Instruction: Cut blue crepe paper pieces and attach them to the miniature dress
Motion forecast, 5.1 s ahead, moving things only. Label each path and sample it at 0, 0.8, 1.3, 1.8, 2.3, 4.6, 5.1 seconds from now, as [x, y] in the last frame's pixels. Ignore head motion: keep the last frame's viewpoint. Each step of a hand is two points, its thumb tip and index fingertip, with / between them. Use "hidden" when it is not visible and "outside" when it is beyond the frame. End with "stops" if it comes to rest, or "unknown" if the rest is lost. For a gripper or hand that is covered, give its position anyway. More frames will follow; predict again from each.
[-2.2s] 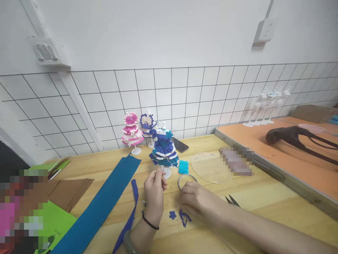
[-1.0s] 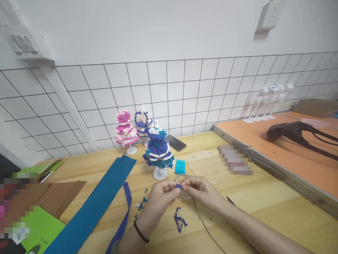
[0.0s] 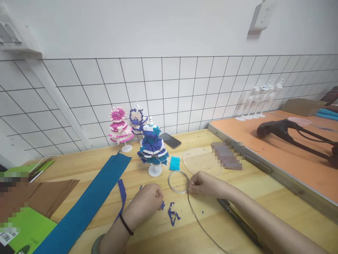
yellow and black thread snips: [238, 220] [238, 220] [238, 220] [238, 220] [238, 220] [230, 207] [238, 198]
left hand: [157, 198]/[163, 202] [181, 208]/[183, 215] [183, 204]/[187, 214] [184, 205]/[188, 215] [183, 203]/[187, 215] [181, 201]/[186, 210] [184, 203]/[190, 210]
right hand: [190, 190]/[194, 195] [202, 221]/[205, 223] [203, 214]/[204, 220] [202, 214]/[202, 219] [221, 160]/[215, 156] [234, 213]/[220, 200] [241, 204]/[232, 204]

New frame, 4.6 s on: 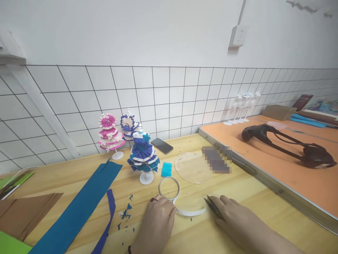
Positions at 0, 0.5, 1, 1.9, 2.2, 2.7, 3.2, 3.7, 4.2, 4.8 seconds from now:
yellow and black thread snips: [218, 211] [224, 202] [201, 215] [199, 215] [199, 193] [181, 198] [185, 196] [188, 193] [184, 218] [186, 217]
left hand: [171, 209]/[176, 218] [174, 211]/[180, 218] [172, 209]/[178, 215] [176, 208]/[180, 209] [174, 208]/[179, 212] [169, 208]/[174, 209] [171, 204]/[174, 202] [175, 203]/[174, 198] [173, 200]/[172, 193] [175, 200]/[174, 195]
right hand: [222, 217]/[210, 204] [228, 207]/[220, 208] [195, 216]/[199, 226] [191, 215]/[195, 222] [188, 192]/[188, 196] [179, 201]/[181, 206] [177, 200]/[179, 205] [188, 190]/[182, 200] [178, 194]/[178, 213] [178, 193]/[179, 212]

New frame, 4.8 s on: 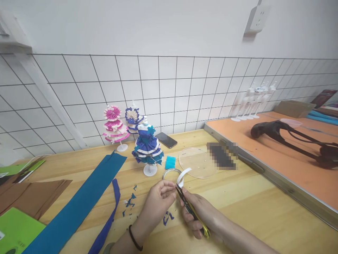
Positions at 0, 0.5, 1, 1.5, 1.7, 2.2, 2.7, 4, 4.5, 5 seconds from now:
yellow and black thread snips: [191, 210] [191, 207] [191, 207] [191, 206] [191, 205] [184, 198] [195, 212] [197, 216] stops
left hand: [179, 193]/[177, 188] [180, 195]/[179, 190] [180, 196]/[179, 191] [180, 195]/[178, 191] [178, 193]/[175, 190] [167, 192]/[174, 181] [166, 190]/[171, 177] [182, 201]/[187, 191] [183, 199]/[189, 194] [181, 202]/[188, 196]
right hand: [182, 186]/[182, 204] [184, 185]/[184, 202] [183, 184]/[184, 201] [183, 185]/[186, 201] [182, 185]/[185, 201] [184, 193]/[192, 211] [194, 212]/[205, 224] [185, 194]/[181, 188] [187, 195]/[181, 193] [190, 198]/[181, 194]

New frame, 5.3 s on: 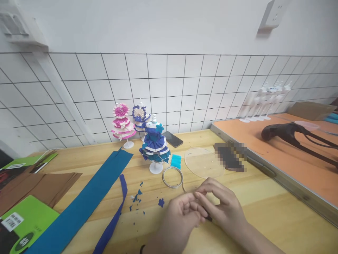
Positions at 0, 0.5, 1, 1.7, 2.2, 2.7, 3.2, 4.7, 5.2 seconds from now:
left hand: [205, 217]/[210, 206] [196, 201]/[202, 200] [194, 201]/[200, 203] [191, 201]/[200, 204] [191, 197]/[195, 204] [190, 198]/[194, 204] [186, 192]/[189, 203] [162, 153]/[164, 150] [159, 150]/[163, 149]
right hand: [200, 195]/[198, 198] [199, 194]/[190, 191] [200, 198]/[187, 188] [199, 197]/[188, 188] [199, 196]/[191, 193] [194, 197]/[198, 203] [195, 197]/[192, 200] [185, 166]/[184, 172] [167, 147]/[164, 148]

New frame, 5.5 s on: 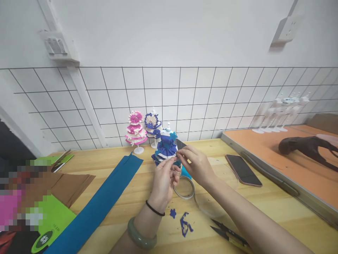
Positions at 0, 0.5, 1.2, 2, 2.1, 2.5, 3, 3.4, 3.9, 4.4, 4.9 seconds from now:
right hand: [180, 156]/[176, 155] [182, 158]/[176, 155] [184, 158]/[178, 155] [179, 156]/[178, 156] [179, 156]/[178, 156] [182, 154]/[180, 155] [183, 158]/[179, 157] [181, 156]/[179, 156] [186, 203]/[183, 210] [183, 213]/[180, 221] [187, 205]/[183, 209]

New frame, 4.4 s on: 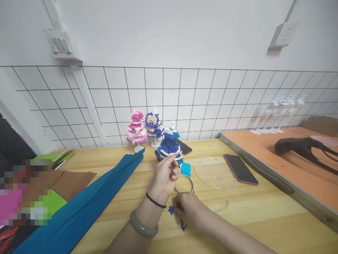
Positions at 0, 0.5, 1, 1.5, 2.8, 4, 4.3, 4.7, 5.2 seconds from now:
small blue paper flower: [171, 210] [176, 202] [177, 153] [177, 153] [177, 149] [178, 150] hidden hidden hidden
left hand: [177, 156]/[176, 158] [177, 156]/[175, 160] [175, 155]/[174, 160] [174, 153]/[174, 160] [173, 154]/[174, 158] [174, 153]/[176, 159] [180, 157]/[179, 161] [180, 157]/[179, 160] [194, 166]/[194, 169]
right hand: [182, 209]/[180, 216] [186, 200]/[183, 204] [182, 152]/[182, 156] [181, 151]/[181, 156] [181, 148]/[183, 157] [183, 149]/[185, 157] [185, 143]/[185, 153] [174, 120]/[176, 124] [169, 122]/[170, 127]

